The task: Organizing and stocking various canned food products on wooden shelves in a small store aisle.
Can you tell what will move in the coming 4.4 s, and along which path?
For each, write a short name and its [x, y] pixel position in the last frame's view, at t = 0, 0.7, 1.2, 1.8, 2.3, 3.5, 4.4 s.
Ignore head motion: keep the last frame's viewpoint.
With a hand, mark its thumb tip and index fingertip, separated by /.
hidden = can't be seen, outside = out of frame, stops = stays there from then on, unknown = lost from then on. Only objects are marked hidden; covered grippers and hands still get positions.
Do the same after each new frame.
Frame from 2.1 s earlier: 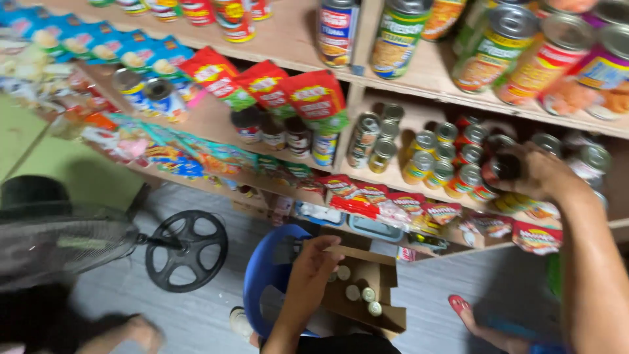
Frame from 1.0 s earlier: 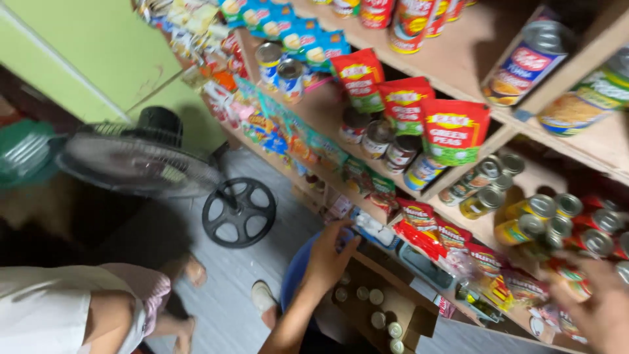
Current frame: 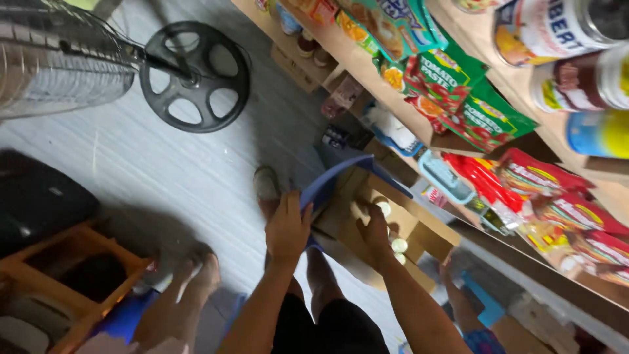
small yellow can: [380, 208] [389, 197] [465, 270] outside outside outside outside
left hand: [310, 205]/[297, 194] [325, 202]/[311, 194] outside/[489, 321] outside outside outside outside/[489, 350]
right hand: [362, 218]/[365, 203] [387, 206]/[404, 199] [502, 336]/[523, 299] outside outside outside outside

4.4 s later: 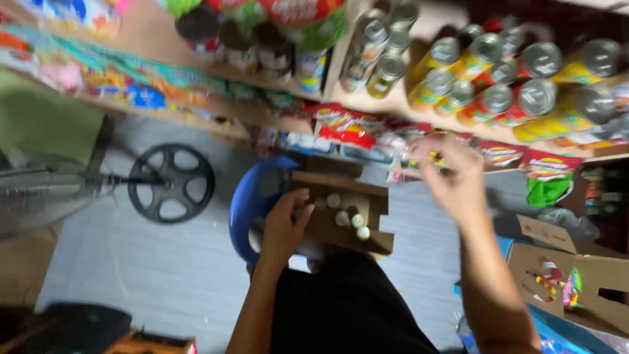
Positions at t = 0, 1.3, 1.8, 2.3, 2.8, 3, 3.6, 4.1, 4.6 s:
small yellow can: hidden [316, 204] [344, 208] [357, 202] [451, 115] [450, 92] [442, 92] stops
left hand: [310, 208]/[304, 192] [302, 246]/[294, 227] [341, 215]/[335, 198] [359, 214]/[348, 192] [316, 208]/[316, 191] [317, 209]/[316, 194] stops
right hand: [414, 155]/[416, 145] [311, 217]/[312, 202] [341, 228]/[351, 196] [356, 226]/[371, 190] [442, 137]/[479, 98] [447, 111]/[480, 71] [438, 109]/[467, 72] [440, 111]/[459, 85] [444, 109]/[467, 94]

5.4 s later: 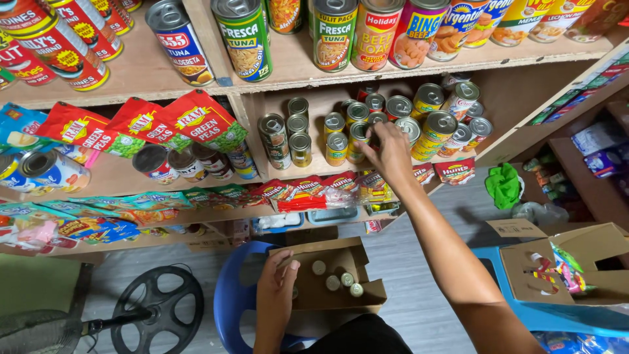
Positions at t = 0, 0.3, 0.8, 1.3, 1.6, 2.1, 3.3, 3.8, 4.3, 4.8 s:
small yellow can: [292, 286] [292, 286] [292, 286] [292, 286] [292, 286] [292, 287] [347, 341] [377, 285] [379, 244] [334, 101]
left hand: [295, 264]/[291, 253] [294, 265]/[290, 253] [301, 263]/[296, 253] [311, 307]/[305, 292] [309, 316]/[301, 297] [306, 314]/[298, 295] outside/[335, 329] [393, 310]/[367, 269] [396, 249]/[376, 222] [349, 112]/[336, 83]
right hand: [357, 144]/[370, 136] [360, 147]/[372, 135] [358, 162]/[373, 147] [318, 274]/[319, 270] [303, 296]/[299, 284] [298, 290]/[296, 275] [357, 352]/[349, 325] [397, 290]/[383, 267] [399, 250]/[387, 223] [411, 231]/[406, 214]

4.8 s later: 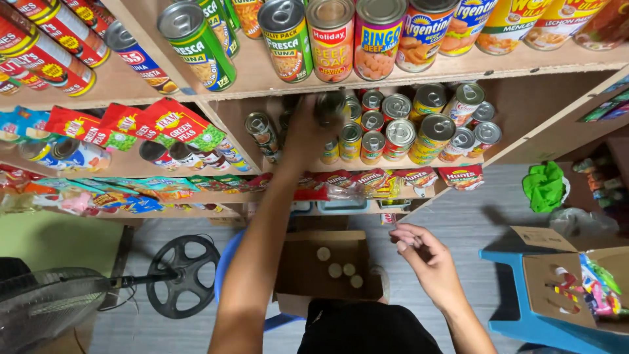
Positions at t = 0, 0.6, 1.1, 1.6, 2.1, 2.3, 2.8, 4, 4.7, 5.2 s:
small yellow can: [330, 108] hidden hidden hidden [349, 103] [349, 94] stops
short red can: [335, 270] [335, 270] [335, 270] [335, 270] [335, 270] [335, 270] [335, 270] [327, 264] [382, 247] [446, 235]
left hand: [343, 122]/[331, 92] [352, 93]/[352, 73] [347, 90]/[346, 76] [350, 91]/[338, 71] [343, 85]/[334, 70] [341, 104]/[331, 87] [328, 263]/[326, 257] [329, 279]/[318, 270] [387, 265]/[380, 232] [456, 262]/[462, 215]
right hand: [398, 246]/[396, 227] [395, 242]/[393, 227] [386, 240]/[382, 226] [384, 242]/[380, 227] [382, 246]/[377, 234] [374, 248]/[370, 237] [360, 264]/[357, 259] [323, 271]/[322, 252] [390, 264]/[388, 230] [474, 228]/[456, 219]

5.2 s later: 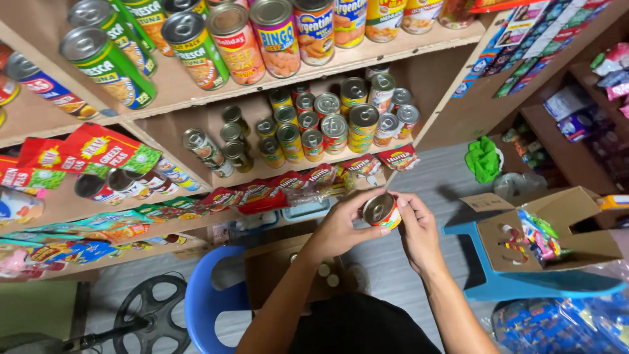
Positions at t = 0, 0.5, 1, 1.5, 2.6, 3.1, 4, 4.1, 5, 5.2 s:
short red can: [382, 211] [360, 196] hidden hidden [339, 124] [318, 127] stops
small white-labeled can: [332, 280] [332, 280] [332, 280] [332, 280] [332, 280] [332, 280] [321, 281] [321, 283] [346, 187] [381, 115]
small white-labeled can: [323, 269] [323, 269] [323, 269] [323, 269] [323, 269] [323, 270] [321, 271] [323, 272] [301, 261] [297, 256]
left hand: [386, 231]/[385, 189] [366, 215]/[362, 173] [356, 99]/[345, 80] [355, 99]/[346, 82] [335, 135]/[348, 104] [309, 256]/[307, 255] [285, 325]/[281, 318] [289, 324]/[285, 317] [293, 254]/[294, 240] [293, 260]/[289, 235]
right hand: [402, 200]/[388, 195] [396, 203]/[386, 194] [384, 210]/[378, 203] [384, 212]/[378, 205] [372, 223]/[365, 216] [343, 258]/[341, 264] [317, 277]/[320, 261] [319, 270]/[319, 263] [350, 207]/[365, 181] [383, 131]/[402, 94]

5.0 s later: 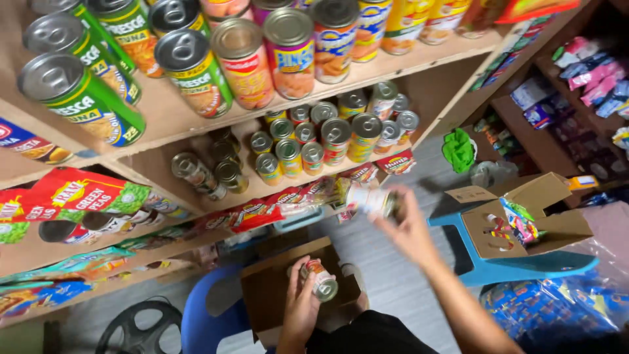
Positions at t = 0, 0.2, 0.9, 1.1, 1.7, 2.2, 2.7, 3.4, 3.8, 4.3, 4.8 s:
small white-labeled can: [371, 202] [412, 125] [395, 119] [397, 123] [394, 126] [394, 126] [394, 126] [394, 126] [394, 126] [394, 126] hidden
small white-labeled can: [318, 279] [317, 275] [322, 287] [322, 284] [374, 233] [397, 189] [394, 101] [395, 99] [411, 91] [411, 91] hidden
left hand: [311, 273]/[309, 257] [316, 282]/[306, 254] [320, 288]/[314, 265] [317, 282]/[317, 263] [343, 232]/[378, 230] [363, 249]/[360, 224] [333, 251]/[335, 235] [331, 251]/[331, 237] [320, 261]/[323, 260] [304, 304]/[296, 297] [304, 334]/[299, 317]
right hand: [372, 220]/[385, 191] [408, 140]/[428, 100] [394, 131]/[405, 97] [394, 137]/[408, 99] [378, 252]/[369, 210] [405, 203]/[405, 161] [398, 112]/[405, 74] [392, 120]/[404, 74] [415, 167]/[420, 154] [354, 294]/[353, 293] [320, 305]/[314, 289]

